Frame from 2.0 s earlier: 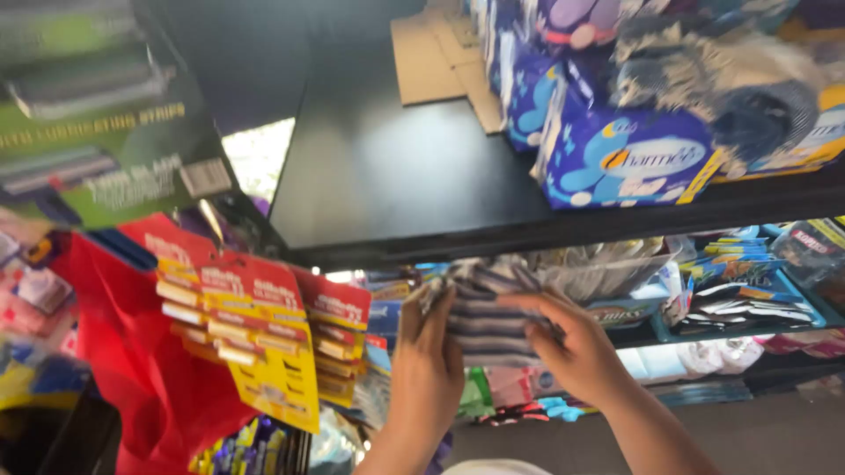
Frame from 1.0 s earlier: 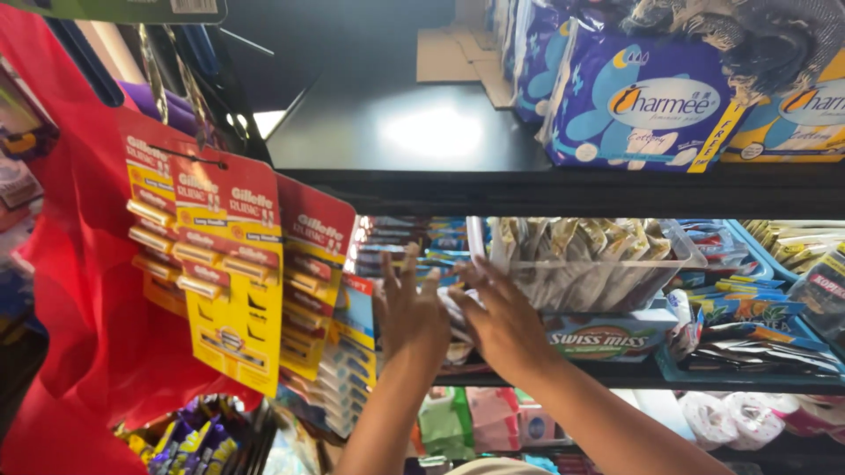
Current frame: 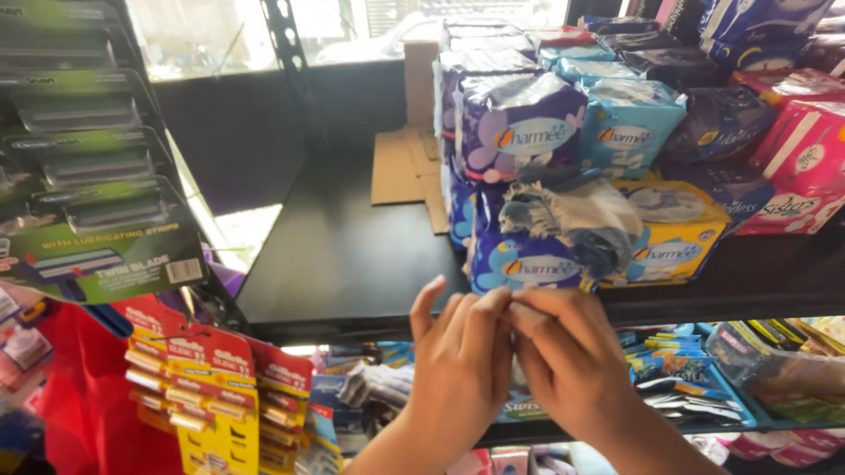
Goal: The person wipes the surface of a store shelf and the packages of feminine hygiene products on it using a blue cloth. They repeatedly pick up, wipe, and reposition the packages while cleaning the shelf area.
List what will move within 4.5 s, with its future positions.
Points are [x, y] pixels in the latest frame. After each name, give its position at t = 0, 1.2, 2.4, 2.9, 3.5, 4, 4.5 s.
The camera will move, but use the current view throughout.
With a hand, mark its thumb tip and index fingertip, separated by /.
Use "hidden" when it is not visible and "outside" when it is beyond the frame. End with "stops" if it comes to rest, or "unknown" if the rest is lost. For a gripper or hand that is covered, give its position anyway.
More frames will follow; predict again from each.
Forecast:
frayed blue denim cloth: [574, 218] [551, 199] [548, 197] [545, 204] [571, 190] [524, 251] [604, 231]
blue Charmee pack with yellow stripe: [528, 261] [528, 261] [496, 253] [491, 264] [508, 247] [519, 235] [514, 283]
left hand: [500, 328]/[503, 289] [564, 223]/[554, 191] [509, 265]/[470, 189] [511, 271]/[474, 198] [532, 253]/[470, 204] [506, 260]/[448, 210] [517, 290]/[464, 228]
right hand: [524, 330]/[514, 307] [598, 217]/[607, 190] [507, 207]/[498, 153] [522, 213]/[506, 172] [568, 183]/[562, 177] [506, 331]/[489, 276] [590, 282]/[615, 217]

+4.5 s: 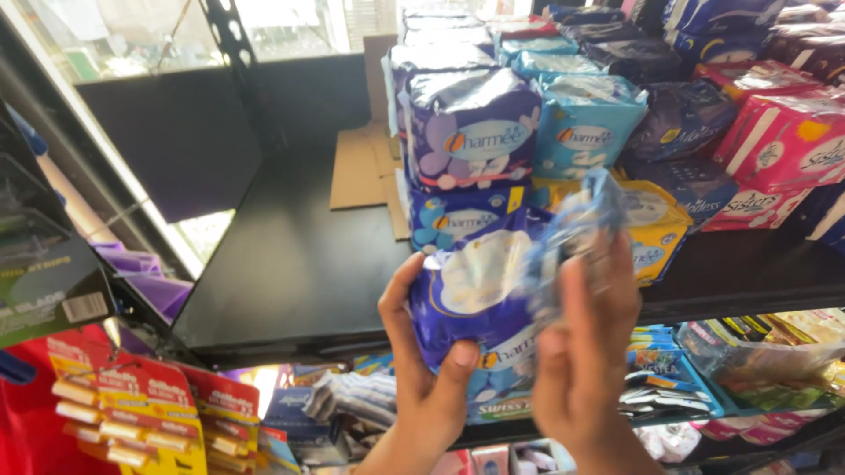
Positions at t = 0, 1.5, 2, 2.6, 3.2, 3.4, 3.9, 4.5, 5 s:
frayed blue denim cloth: [574, 251] [507, 302] [520, 379] [518, 333] [479, 330] [574, 297] [593, 331] [468, 330] [297, 301]
blue Charmee pack with yellow stripe: [482, 306] [479, 362] [476, 422] [422, 287] [441, 291] [506, 307] [502, 283] [390, 278] [260, 291]
left hand: [470, 343]/[416, 262] [449, 337]/[459, 271] [461, 413]/[456, 236] [390, 300]/[439, 272] [441, 305]/[412, 258] [456, 315]/[438, 248] [505, 324]/[417, 260] [341, 349]/[263, 307] [196, 364]/[92, 334]
right hand: [552, 331]/[577, 259] [516, 298]/[494, 225] [529, 382]/[461, 340] [509, 411]/[520, 339] [441, 445]/[449, 308] [528, 345]/[549, 271] [513, 372]/[592, 328] [426, 348]/[458, 319] [307, 344]/[286, 282]

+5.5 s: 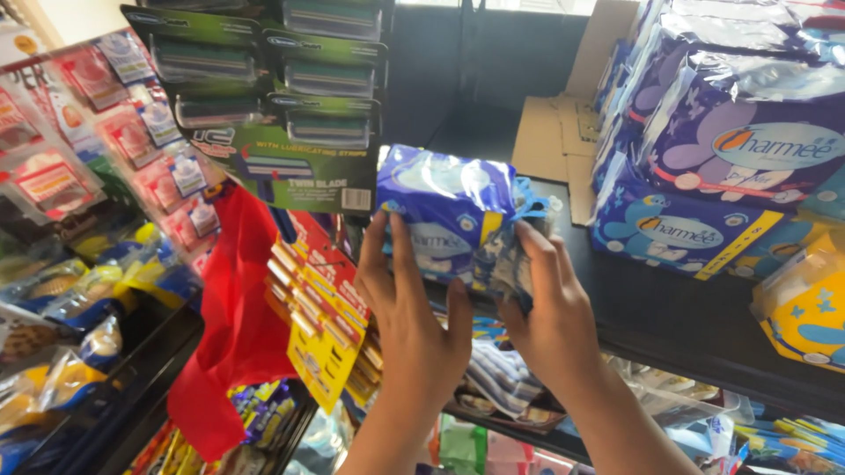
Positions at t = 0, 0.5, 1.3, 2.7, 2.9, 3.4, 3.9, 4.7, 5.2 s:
frayed blue denim cloth: [515, 251] [505, 246] [632, 247] outside outside [821, 283] outside outside outside
purple Charmee pack: [746, 132] [746, 132] [746, 132] [777, 157] [773, 242] [778, 323] [658, 318] [647, 249] [647, 239]
left hand: [455, 285]/[394, 220] [469, 282]/[403, 213] [588, 296]/[562, 206] outside/[829, 71] outside/[829, 173] [713, 352]/[754, 300] [744, 366]/[758, 255] [729, 274]/[690, 226] [686, 240]/[690, 217]
right hand: [507, 295]/[522, 227] [500, 294]/[510, 222] [613, 296]/[651, 217] outside outside [714, 368]/[760, 276] [824, 333]/outside [792, 296]/[840, 220] [784, 324]/[795, 260]

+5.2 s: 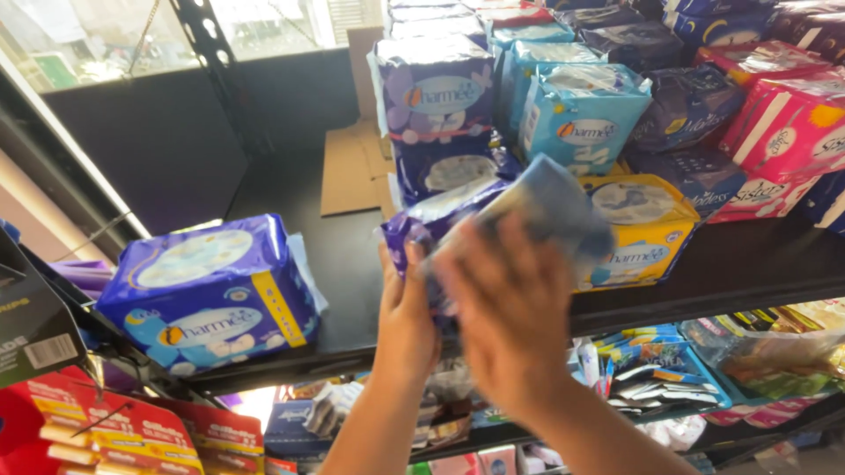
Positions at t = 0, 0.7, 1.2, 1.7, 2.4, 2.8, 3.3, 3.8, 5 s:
frayed blue denim cloth: [535, 224] [539, 299] [548, 201] [529, 294] [576, 217] [501, 256] [521, 239] [591, 228] [529, 294]
purple Charmee pack: [436, 237] [458, 249] [496, 252] [496, 238] [461, 182] [450, 185] [457, 182] [494, 246] [437, 256]
left hand: [409, 249]/[419, 222] [381, 247]/[417, 217] [479, 269]/[456, 215] [444, 251]/[443, 205] [426, 234]/[371, 172] [409, 222]/[391, 160] [411, 233]/[395, 168] [419, 288]/[444, 169] [416, 334]/[435, 240]
right hand: [468, 307]/[447, 253] [528, 324]/[560, 271] [561, 219]/[566, 142] [480, 357]/[518, 296] [547, 220]/[595, 184] [430, 349]/[393, 312] [442, 309]/[424, 304] [613, 220]/[570, 126] [493, 333]/[481, 215]

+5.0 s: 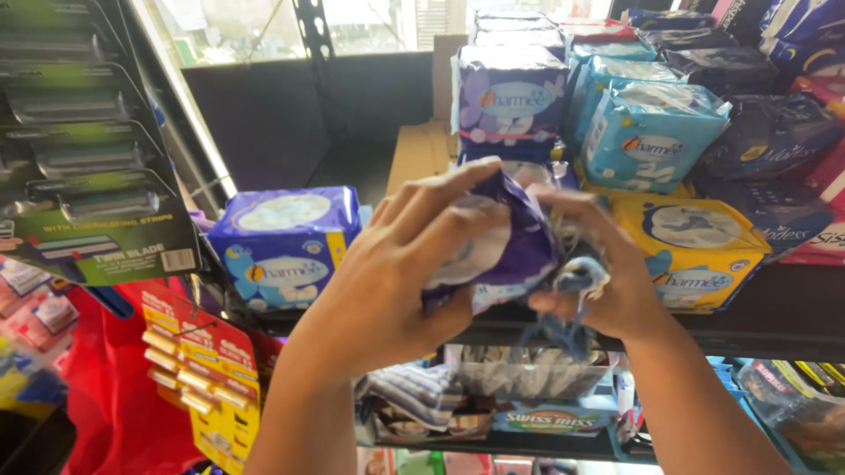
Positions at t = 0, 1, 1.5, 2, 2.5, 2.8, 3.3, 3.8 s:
frayed blue denim cloth: [572, 277] [479, 268] [315, 241] [276, 241] [297, 241] [424, 215] [512, 211] [524, 224]
purple Charmee pack: [488, 240] [432, 182] [273, 162] [260, 175] [255, 172] [243, 168] stops
blue Charmee pack with yellow stripe: [535, 174] [535, 174] [535, 174] [535, 174] [535, 174] [535, 174] [535, 174] [490, 192]
left hand: [463, 294]/[494, 210] [371, 253]/[327, 187] [232, 248]/[121, 183] [218, 259]/[137, 199] [227, 271]/[133, 205] [351, 277]/[322, 218] [466, 183]/[418, 132] [484, 216]/[421, 152]
right hand: [532, 307]/[537, 201] [469, 249]/[502, 189] [315, 229]/[306, 148] [282, 236]/[255, 152] [294, 243]/[276, 145] [419, 194]/[414, 134] [510, 210]/[526, 151] [525, 227]/[525, 177]

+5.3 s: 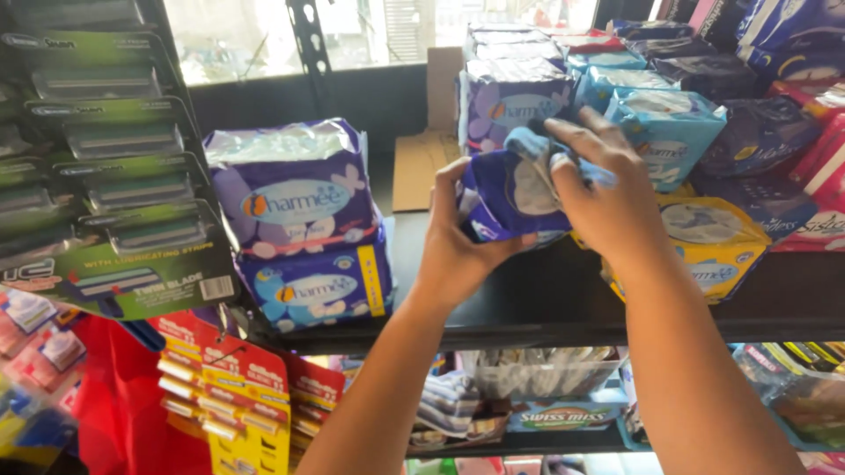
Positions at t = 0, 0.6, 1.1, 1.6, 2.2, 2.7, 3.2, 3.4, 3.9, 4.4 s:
frayed blue denim cloth: [554, 161] [569, 152] [588, 156] [533, 249] [528, 236] [564, 191] [543, 266] [535, 256] [520, 243] [522, 236]
blue Charmee pack with yellow stripe: [515, 195] [497, 200] [509, 203] [491, 184] [510, 212] [487, 225] [485, 165] [465, 161] [487, 180] [486, 171]
left hand: [534, 237]/[476, 163] [469, 187]/[451, 171] [480, 196]/[452, 167] [450, 187]/[489, 173] [532, 276]/[541, 251] [486, 232]/[421, 134] [528, 221]/[435, 164] [521, 212]/[421, 152] [449, 183]/[427, 152] [450, 201]/[437, 146]
right hand: [558, 161]/[551, 120] [562, 191]/[577, 142] [596, 159]/[607, 97] [501, 265]/[580, 187] [490, 239]/[511, 166] [553, 145]/[517, 146] [555, 170]/[516, 161] [538, 203]/[506, 210] [472, 254]/[563, 169] [486, 228]/[531, 168]

